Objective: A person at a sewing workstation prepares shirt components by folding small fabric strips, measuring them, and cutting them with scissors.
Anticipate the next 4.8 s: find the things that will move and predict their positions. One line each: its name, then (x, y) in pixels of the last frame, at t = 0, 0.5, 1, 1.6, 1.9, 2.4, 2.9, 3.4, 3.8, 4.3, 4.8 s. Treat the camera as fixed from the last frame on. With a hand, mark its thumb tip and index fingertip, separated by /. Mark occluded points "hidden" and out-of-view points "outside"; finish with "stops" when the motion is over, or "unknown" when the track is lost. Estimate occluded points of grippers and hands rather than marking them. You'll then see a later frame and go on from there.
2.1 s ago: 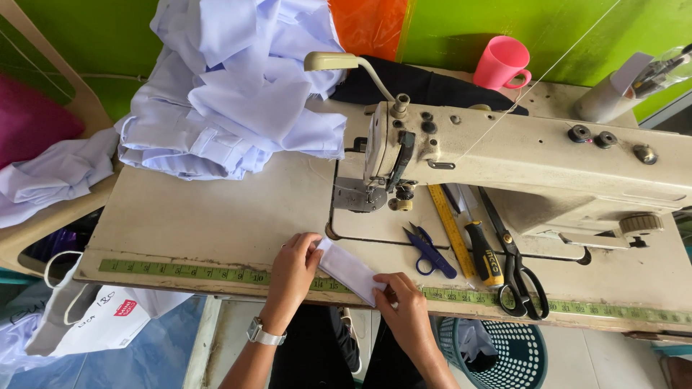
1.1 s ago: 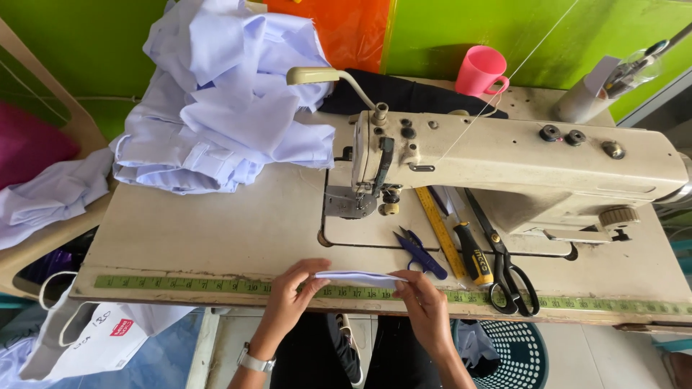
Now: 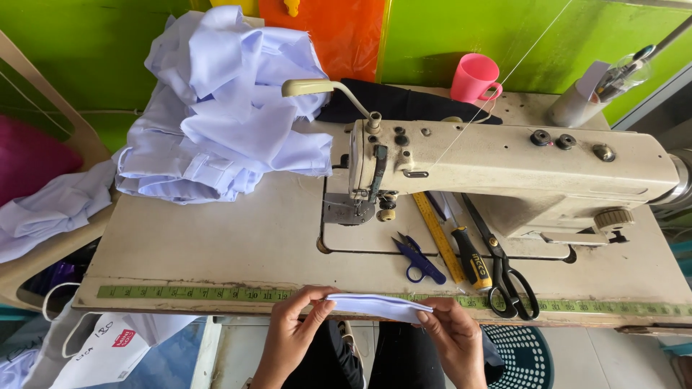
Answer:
small folded white fabric strip: (377, 307) (377, 312) (371, 317) (369, 319) (388, 325) (500, 237) (512, 246) (507, 246) (511, 248) (510, 256) (508, 249)
left hand: (332, 303)/(339, 295) (328, 302)/(336, 297) (328, 296)/(337, 303) (361, 300)/(367, 298) (356, 293)/(364, 296) (296, 270)/(299, 260) (292, 280)/(292, 274) stops
right hand: (420, 316)/(419, 307) (422, 320)/(420, 311) (421, 310)/(420, 315) (413, 327)/(411, 323) (417, 322)/(415, 328) (525, 246)/(517, 249) (473, 218)/(455, 196) (460, 203)/(451, 193) (452, 195)/(444, 187) (460, 223)/(454, 217) (448, 203)/(442, 198)

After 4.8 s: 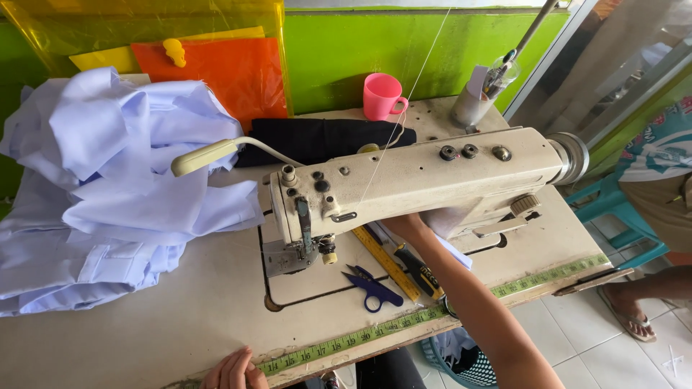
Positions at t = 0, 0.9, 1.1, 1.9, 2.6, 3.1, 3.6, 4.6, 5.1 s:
blue thread snips: (374, 289) (374, 289) (374, 289) (374, 289) (374, 289) (374, 289) (366, 281) (418, 248) (418, 248)
right hand: (388, 224)/(381, 220) (432, 335)/(437, 342) (467, 378)/(461, 378) (513, 326)/(515, 322) (390, 321)/(392, 323) (489, 365)/(490, 356) (372, 302)/(366, 278) unknown

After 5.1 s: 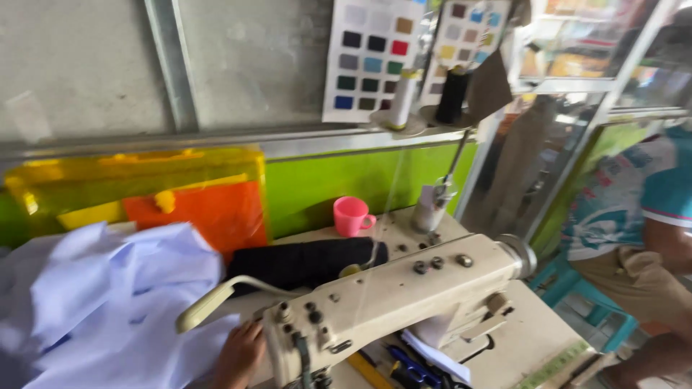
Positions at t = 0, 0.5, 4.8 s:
large pale lavender garment piece: (124, 313) (124, 313) (103, 299)
left hand: (259, 345)/(264, 333) outside (33, 320)/outside

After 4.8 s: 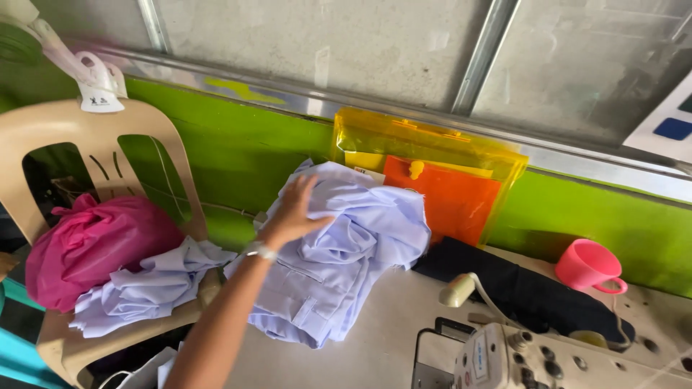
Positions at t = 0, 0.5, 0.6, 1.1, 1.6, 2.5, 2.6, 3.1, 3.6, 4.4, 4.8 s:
large pale lavender garment piece: (351, 221) (292, 178) (273, 174) outside outside outside outside outside outside outside outside
left hand: (336, 221)/(319, 175) (221, 120)/(232, 94) (185, 113)/(194, 75) outside/(423, 330) outside outside outside outside outside outside outside

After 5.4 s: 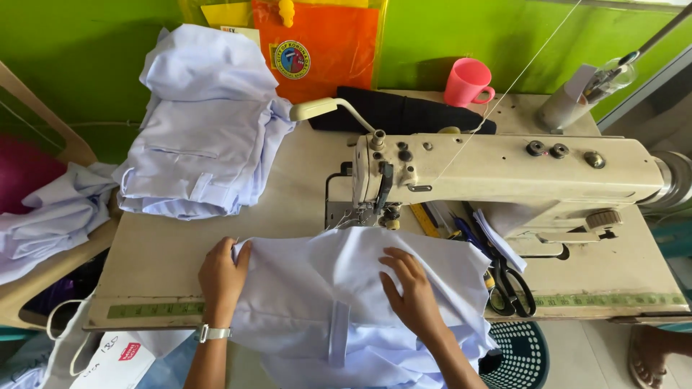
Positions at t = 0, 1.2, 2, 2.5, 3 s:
large pale lavender garment piece: (351, 303) (353, 295) (347, 276) (351, 281) (358, 277)
left hand: (247, 245)/(236, 251) (322, 283)/(313, 254) (315, 257)/(314, 243) (336, 254)/(339, 232) (346, 264)/(346, 238)
right hand: (383, 275)/(380, 262) (383, 267)/(381, 250) (374, 248)/(371, 228) (684, 152)/outside (661, 145)/(656, 144)

